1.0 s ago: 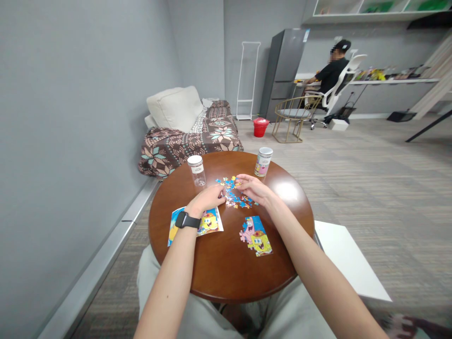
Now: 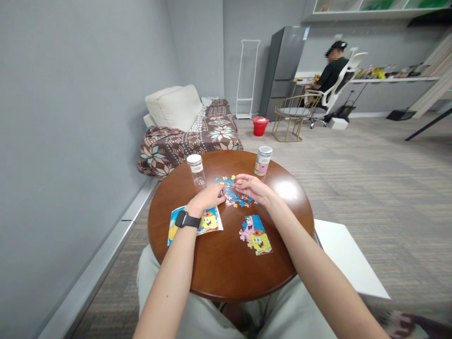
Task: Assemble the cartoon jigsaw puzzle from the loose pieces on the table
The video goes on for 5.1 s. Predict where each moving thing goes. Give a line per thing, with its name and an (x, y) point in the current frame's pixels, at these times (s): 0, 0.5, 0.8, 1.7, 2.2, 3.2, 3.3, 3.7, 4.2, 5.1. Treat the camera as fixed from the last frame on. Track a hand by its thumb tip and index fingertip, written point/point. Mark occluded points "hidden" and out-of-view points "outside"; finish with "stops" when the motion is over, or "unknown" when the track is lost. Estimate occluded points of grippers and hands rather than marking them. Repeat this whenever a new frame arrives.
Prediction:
left hand: (223, 197)/(224, 197) (223, 197)/(224, 197) (223, 197)/(224, 197) (224, 197)/(225, 197) (232, 188)/(232, 182) (231, 187)/(231, 185) (231, 188)/(230, 186) (232, 190)/(230, 188) (230, 187)/(229, 188) (230, 187)/(229, 188)

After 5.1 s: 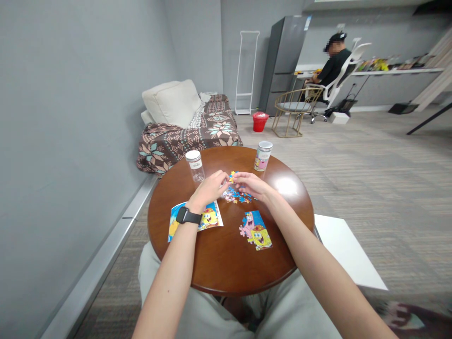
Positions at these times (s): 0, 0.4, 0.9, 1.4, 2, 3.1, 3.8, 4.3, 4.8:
left hand: (230, 183)/(229, 184) (230, 183)/(229, 184) (231, 183)/(229, 184) (231, 183)/(229, 184) (231, 183)/(229, 184) (228, 190)/(227, 189) (218, 186)/(218, 187) (215, 184)/(215, 187) (221, 189)/(220, 189)
right hand: (232, 181)/(233, 178) (233, 182)/(233, 178) (232, 184)/(233, 178) (232, 183)/(235, 178) (232, 182)/(233, 178) (241, 174)/(241, 174) (244, 186)/(239, 183) (255, 176)/(249, 176) (258, 176)/(252, 177)

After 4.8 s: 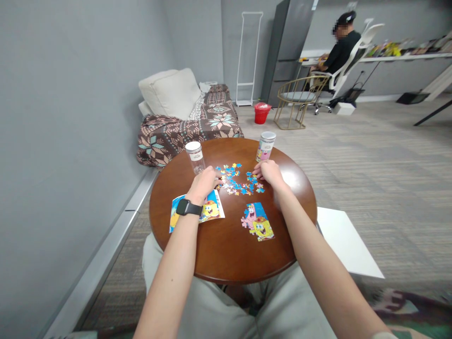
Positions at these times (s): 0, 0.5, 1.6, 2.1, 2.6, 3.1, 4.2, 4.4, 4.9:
left hand: (222, 181)/(221, 181) (224, 180)/(221, 177) (224, 183)/(221, 182) (236, 190)/(228, 185) (240, 189)/(248, 193) (249, 195)/(256, 194) (226, 185)/(219, 181) (227, 186)/(220, 182) (216, 178)/(218, 180)
right hand: (260, 168)/(254, 169) (254, 172)/(251, 176) (253, 170)/(251, 181) (254, 168)/(251, 178) (253, 168)/(250, 177) (253, 169)/(250, 177) (247, 170)/(244, 175) (241, 178)/(236, 180) (244, 172)/(239, 171)

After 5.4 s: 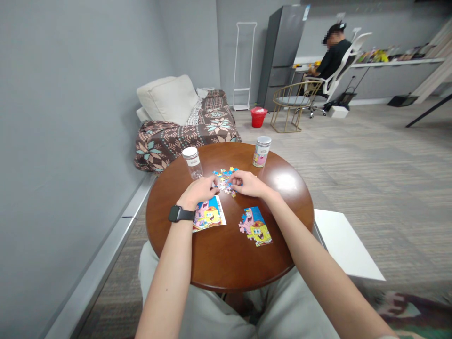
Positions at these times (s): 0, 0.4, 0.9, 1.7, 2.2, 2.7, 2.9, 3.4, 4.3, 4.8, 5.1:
right hand: (233, 187)/(229, 184) (234, 188)/(231, 187) (238, 187)/(229, 186) (244, 188)/(232, 187) (240, 186)/(230, 187) (229, 190)/(225, 192) (229, 190)/(225, 190) (229, 188)/(226, 190) (230, 189)/(227, 188) stops

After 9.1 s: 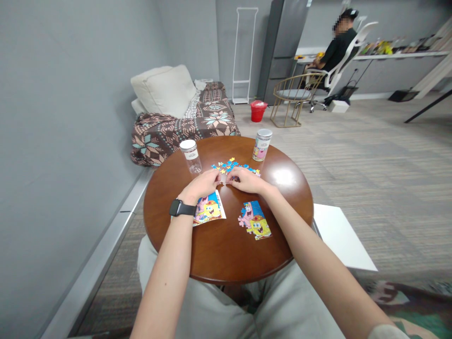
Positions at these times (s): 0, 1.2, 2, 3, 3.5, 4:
left hand: (215, 182)/(219, 183) (217, 182)/(221, 185) (221, 179)/(224, 181) (222, 179)/(225, 179) stops

